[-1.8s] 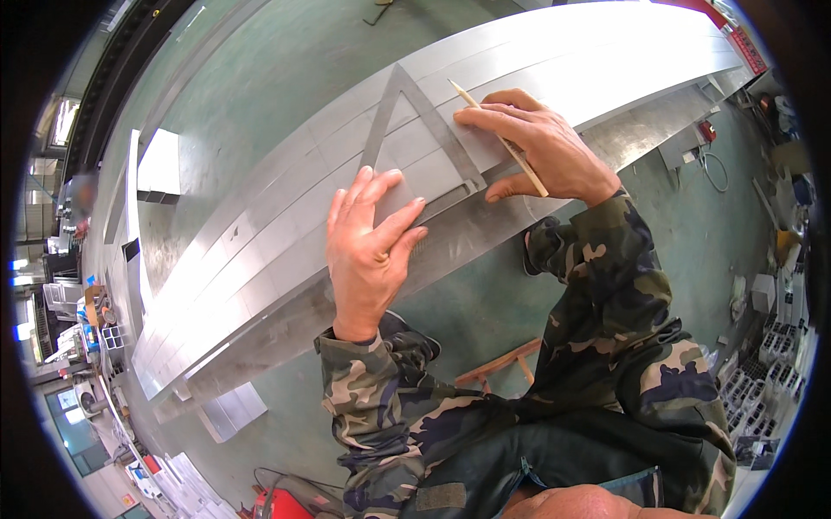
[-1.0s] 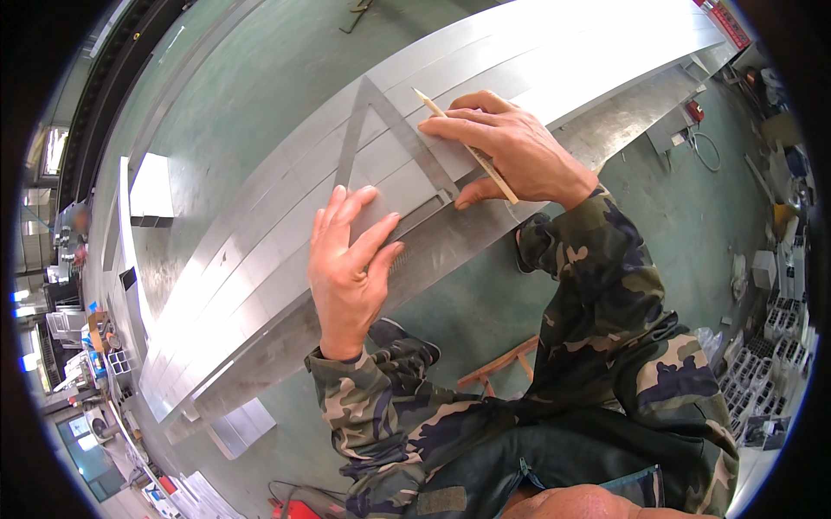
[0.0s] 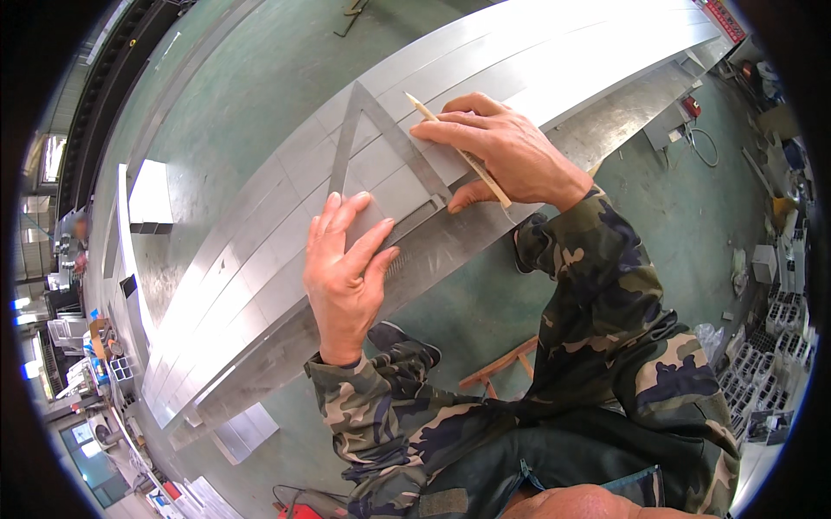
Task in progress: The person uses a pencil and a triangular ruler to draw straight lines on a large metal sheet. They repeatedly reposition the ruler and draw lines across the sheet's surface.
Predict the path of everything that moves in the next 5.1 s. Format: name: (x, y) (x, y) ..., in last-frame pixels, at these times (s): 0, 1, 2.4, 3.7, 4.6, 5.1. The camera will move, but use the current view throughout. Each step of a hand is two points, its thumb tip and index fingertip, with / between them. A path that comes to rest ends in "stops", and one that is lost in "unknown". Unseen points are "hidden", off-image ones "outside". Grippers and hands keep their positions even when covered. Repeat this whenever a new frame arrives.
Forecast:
metal triangular ruler: (377, 175) (388, 174) (384, 176) (395, 158) stops
wooden pencil: (460, 149) (434, 59) (498, 141) (489, 139) (485, 142) (503, 120)
left hand: (393, 252)/(391, 225) (402, 247)/(394, 220) (403, 241)/(398, 214) stops
right hand: (454, 212)/(416, 130) (392, 69)/(390, 64) (462, 150)/(456, 147) (474, 204)/(444, 107) (469, 205)/(438, 111) (468, 142)/(445, 74)

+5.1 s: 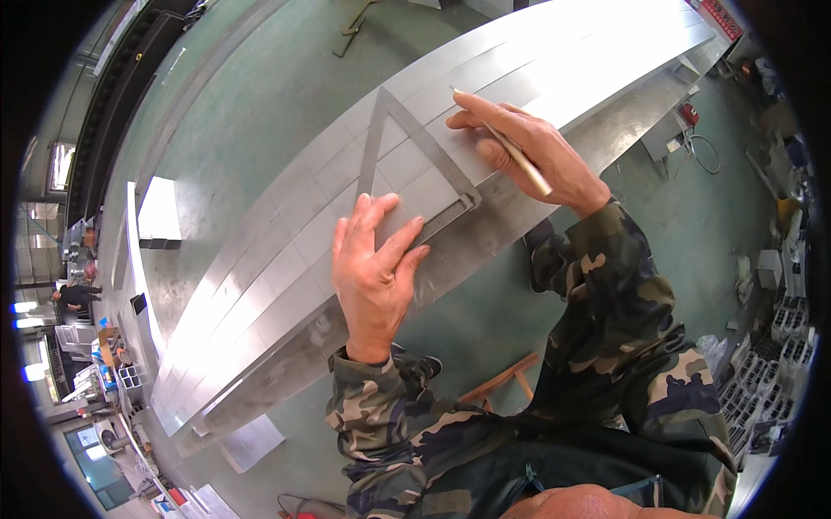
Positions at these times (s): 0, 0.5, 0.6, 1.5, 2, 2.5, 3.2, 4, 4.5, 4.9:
metal triangular ruler: (405, 179) (402, 181) (404, 180) (403, 181) (408, 178) (409, 177) (423, 160) stops
wooden pencil: (503, 140) (439, 79) (438, 78) (471, 109) (565, 185) (547, 130) (519, 144) (513, 148) (494, 45) (451, 51)
left hand: (416, 251)/(414, 224) (422, 250)/(416, 226) (424, 250)/(417, 226) (425, 247)/(417, 223) (426, 245)/(419, 220) (422, 252)/(420, 224) (434, 239)/(437, 207) (431, 241)/(433, 211) (439, 238)/(438, 209) (440, 240)/(437, 212)
right hand: (472, 161)/(450, 100) (410, 83)/(406, 79) (408, 84)/(404, 81) (444, 112)/(436, 112) (520, 189)/(509, 188) (513, 190)/(501, 99) (500, 198)/(482, 106) (496, 196)/(479, 109) (451, 47)/(442, 53) (418, 59)/(415, 59)

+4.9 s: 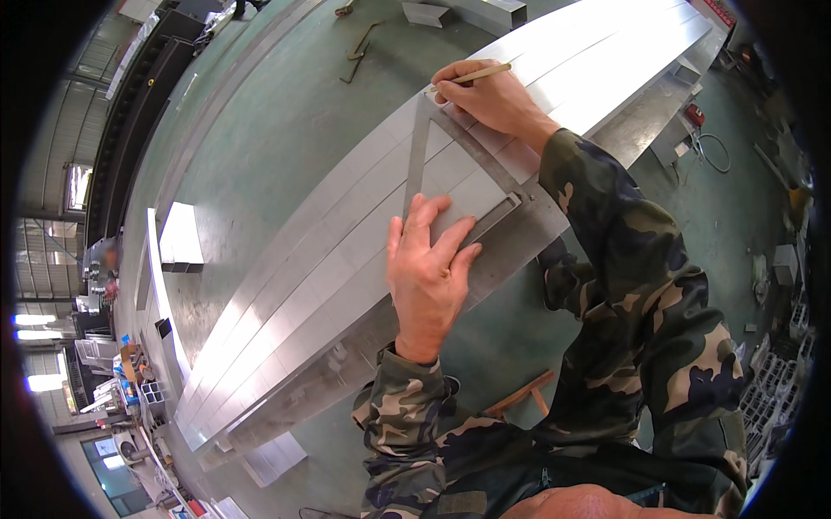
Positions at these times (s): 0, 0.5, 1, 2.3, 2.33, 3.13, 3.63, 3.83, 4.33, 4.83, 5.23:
metal triangular ruler: (448, 178) (449, 180) (453, 179) (455, 198) (448, 203) (433, 186) (461, 159) (469, 162) (484, 146) stops
wooden pencil: (470, 77) (483, 82) (554, 141) hidden hidden hidden hidden (710, 227) (655, 147) (557, 133) (556, 133)
small wooden stool: (522, 396) (522, 396) (522, 396) (522, 396) (522, 396) (616, 334) (640, 324) (623, 323) stops
left hand: (471, 249)/(467, 223) (472, 249)/(468, 225) (470, 246)/(468, 221) (469, 276)/(468, 247) (469, 280)/(467, 250) (444, 262)/(442, 236) (473, 224)/(470, 198) (488, 219)/(484, 193) (500, 210)/(497, 185) (501, 217)/(497, 194) (503, 216)/(498, 192)
right hand: (441, 85)/(438, 85) (452, 91)/(446, 96) (521, 153)/(514, 151) (581, 364)/(583, 364) (583, 367)/(585, 366) (609, 277)/(608, 277) (679, 259)/(673, 259) (699, 215)/(694, 214) (625, 153)/(626, 107) (550, 179)/(530, 120) (550, 179)/(529, 120)

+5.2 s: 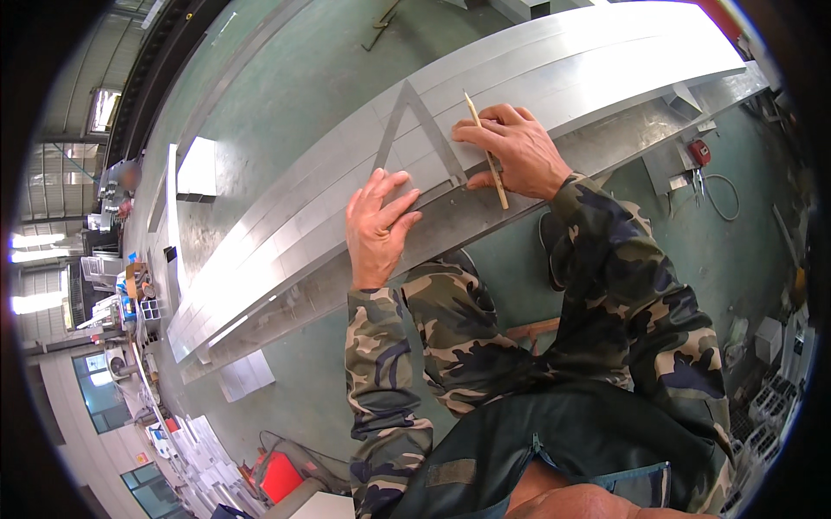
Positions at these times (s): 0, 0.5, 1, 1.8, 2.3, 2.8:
wooden pencil: (486, 148) (485, 148) (487, 148) (459, 73) (451, 73) (475, 90)
right hand: (473, 190)/(456, 134) (472, 188)/(455, 135) (473, 188)/(458, 134) (431, 70)/(427, 67) (429, 72)/(429, 72) (450, 89)/(450, 90)

